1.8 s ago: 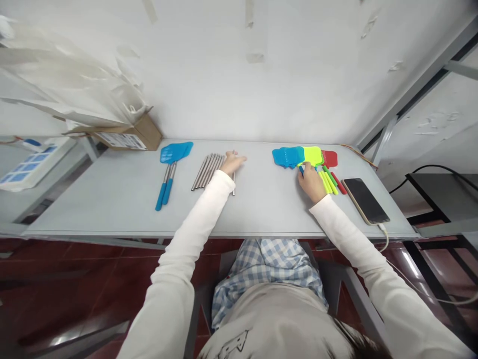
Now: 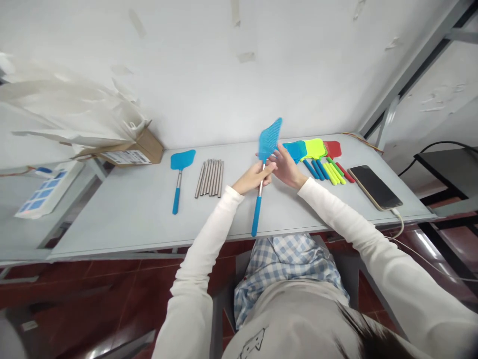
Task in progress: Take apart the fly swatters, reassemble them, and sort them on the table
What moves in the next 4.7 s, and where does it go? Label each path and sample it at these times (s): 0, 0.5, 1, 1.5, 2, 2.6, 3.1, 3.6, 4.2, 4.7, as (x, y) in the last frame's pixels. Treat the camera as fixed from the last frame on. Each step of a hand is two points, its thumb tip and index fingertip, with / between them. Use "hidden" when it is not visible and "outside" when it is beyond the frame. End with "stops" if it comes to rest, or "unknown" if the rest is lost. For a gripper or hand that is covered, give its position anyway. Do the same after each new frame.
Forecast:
blue mesh swatter head: (270, 139) (274, 139) (270, 144) (300, 114) (283, 151) stops
blue mesh swatter head: (182, 160) (182, 160) (182, 160) (182, 160) (182, 160) (182, 160) (182, 160) (182, 160) (183, 158) (251, 114)
metal swatter rod: (262, 182) (275, 173) (275, 176) (256, 179) (248, 160) (234, 159) (230, 171) (233, 172) (225, 176) (225, 176)
metal swatter rod: (179, 181) (179, 181) (179, 181) (179, 181) (179, 181) (179, 181) (179, 181) (179, 181) (180, 177) (235, 166)
blue handle grip: (256, 216) (275, 205) (276, 207) (256, 225) (268, 193) (267, 180) (302, 168) (304, 168) (311, 170) (313, 171)
blue handle grip: (176, 201) (176, 201) (176, 201) (176, 201) (176, 201) (176, 201) (176, 201) (176, 201) (204, 199) (224, 197)
left hand: (277, 163)/(273, 170) (281, 158)/(279, 164) (277, 154)/(275, 166) (260, 154)/(256, 174) (238, 136)/(233, 157) (221, 135)/(218, 150) (236, 151)/(231, 153) (235, 174)/(238, 164) (184, 178)/(177, 177) (238, 165)/(235, 159)
right hand: (275, 144)/(263, 150) (280, 137)/(278, 146) (281, 134)/(283, 149) (312, 101)/(305, 115) (288, 147)/(291, 144) (267, 180)/(275, 193) (305, 172)/(305, 172) (309, 171)/(306, 166) (308, 169)/(305, 167) (271, 163)/(266, 159)

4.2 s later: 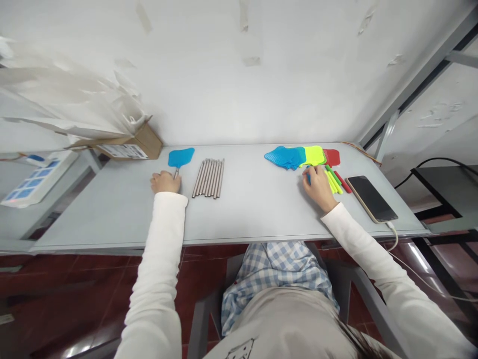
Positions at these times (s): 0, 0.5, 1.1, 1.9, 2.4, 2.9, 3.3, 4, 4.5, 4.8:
blue mesh swatter head: (180, 158) (252, 123) (296, 133) (291, 126) (296, 122) (293, 144) (292, 154) (284, 154) stops
metal swatter rod: (176, 176) (232, 171) (294, 178) (280, 171) (277, 179) (275, 208) (257, 180) (253, 149) (253, 148) (241, 155)
blue handle grip: (197, 200) (220, 200) (289, 209) (266, 217) (261, 219) (257, 254) (261, 225) (277, 181) (275, 166) (263, 171)
left hand: (180, 177)/(173, 176) (235, 168)/(233, 161) (296, 157)/(294, 168) (283, 161)/(279, 174) (288, 148)/(284, 168) (287, 158)/(277, 176) (248, 132)/(246, 158) (230, 108)/(241, 125) (236, 130)/(252, 141) (245, 138)/(242, 152)
right hand: (306, 176)/(303, 174) (269, 168)/(265, 164) (283, 143)/(269, 153) (281, 123)/(276, 133) (291, 121)/(273, 141) unknown

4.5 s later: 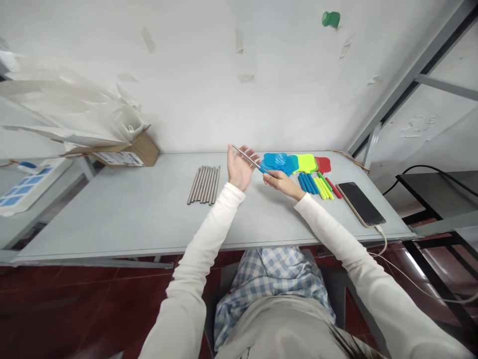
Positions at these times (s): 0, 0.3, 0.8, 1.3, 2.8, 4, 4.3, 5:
metal swatter rod: (246, 157) (235, 164) (240, 160) hidden (214, 191) stops
blue handle grip: (268, 174) (258, 179) (258, 181) (295, 185) stops
left hand: (232, 140)/(247, 150) (240, 147)/(237, 160) (233, 143)/(228, 153) unknown
right hand: (263, 173)/(267, 183) (253, 178)/(261, 185) (259, 180)/(262, 194) (295, 187)/(297, 181) (263, 190)/(258, 189) (265, 185)/(261, 185) stops

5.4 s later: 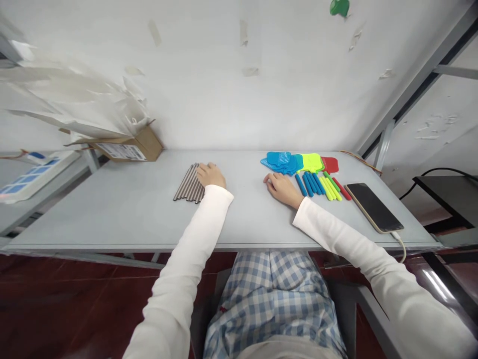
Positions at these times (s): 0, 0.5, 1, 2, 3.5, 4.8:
blue mesh swatter head: (280, 160) (280, 160) (280, 160) (280, 160) (281, 158) (290, 152)
metal swatter rod: (210, 179) (217, 176) (252, 165) (245, 163) (248, 150) (259, 167)
blue handle grip: (301, 185) (289, 185) (277, 184) (281, 169) (237, 170) (230, 178)
left hand: (215, 170)/(215, 166) (222, 173)/(222, 171) (239, 158)/(238, 162) (233, 163)/(232, 164) (248, 160)/(250, 161) (254, 173)/(252, 175)
right hand: (269, 183)/(265, 182) (293, 174)/(294, 174) (278, 187)/(279, 182) (284, 169)/(278, 167) (277, 159)/(290, 154) (281, 158)/(284, 159)

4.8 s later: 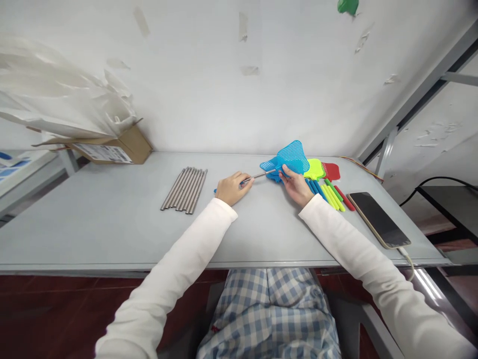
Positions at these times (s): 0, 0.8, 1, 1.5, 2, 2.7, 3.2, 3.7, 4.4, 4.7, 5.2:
blue mesh swatter head: (292, 159) (294, 159) (296, 161) (293, 160) (195, 156) (156, 169) stops
metal swatter rod: (199, 191) (199, 191) (199, 191) (199, 191) (199, 191) (199, 191) (202, 186) (232, 184) (236, 173) (236, 171) (235, 169)
metal swatter rod: (258, 177) (258, 177) (260, 178) (258, 177) (164, 184) (132, 191) stops
blue handle grip: (312, 192) (312, 192) (312, 192) (312, 192) (312, 192) (312, 192) (300, 192) (289, 191) (266, 180) (272, 174) (273, 176)
blue handle grip: (226, 186) (224, 190) (225, 191) (222, 192) hidden hidden (104, 223) stops
left hand: (252, 180)/(250, 182) (252, 180)/(253, 180) (254, 181)/(255, 180) (254, 180)/(254, 179) (158, 193)/(157, 190) (135, 199)/(130, 194) (208, 187)/(206, 182) (233, 184)/(234, 176) (240, 174)/(238, 174) (234, 169)/(231, 168) (233, 168)/(229, 166)
right hand: (282, 165)/(285, 166) (281, 168)/(283, 169) (281, 169)/(284, 170) (279, 168)/(278, 171) (267, 188)/(266, 186) (266, 192)/(264, 191) (300, 177)/(299, 176) (288, 191)/(291, 184) (267, 183)/(267, 181) (275, 177)/(271, 174) (275, 178)/(271, 176)

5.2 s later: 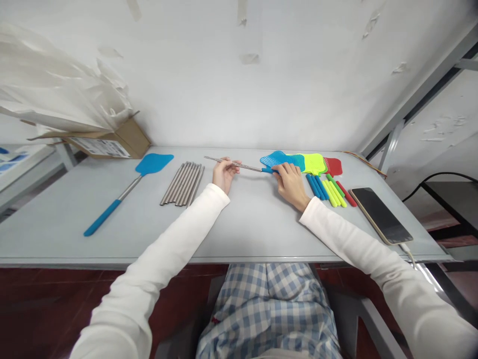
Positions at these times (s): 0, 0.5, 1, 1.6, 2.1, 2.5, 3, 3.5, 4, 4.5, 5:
blue mesh swatter head: (273, 160) (273, 160) (273, 160) (271, 164) (272, 162) (286, 144) (299, 147) (295, 148) (293, 148) stops
metal swatter rod: (234, 164) (237, 166) (237, 165) (225, 159) (221, 136) (262, 171) (255, 166) stops
blue handle grip: (273, 171) (275, 171) (267, 174) (247, 171) (227, 178) (224, 179) (218, 179) stops
left hand: (232, 163)/(228, 160) (234, 164)/(231, 163) (254, 168)/(247, 166) (231, 149)/(233, 161) (226, 146)/(234, 150) (254, 176)/(255, 169) (248, 172)/(250, 167) stops
right hand: (276, 173)/(271, 171) (275, 173)/(271, 170) (267, 177)/(266, 174) (271, 177)/(275, 162) (281, 164)/(278, 161) (291, 158)/(292, 161) (288, 163)/(294, 164) (286, 165)/(296, 167) (285, 166)/(293, 169) stops

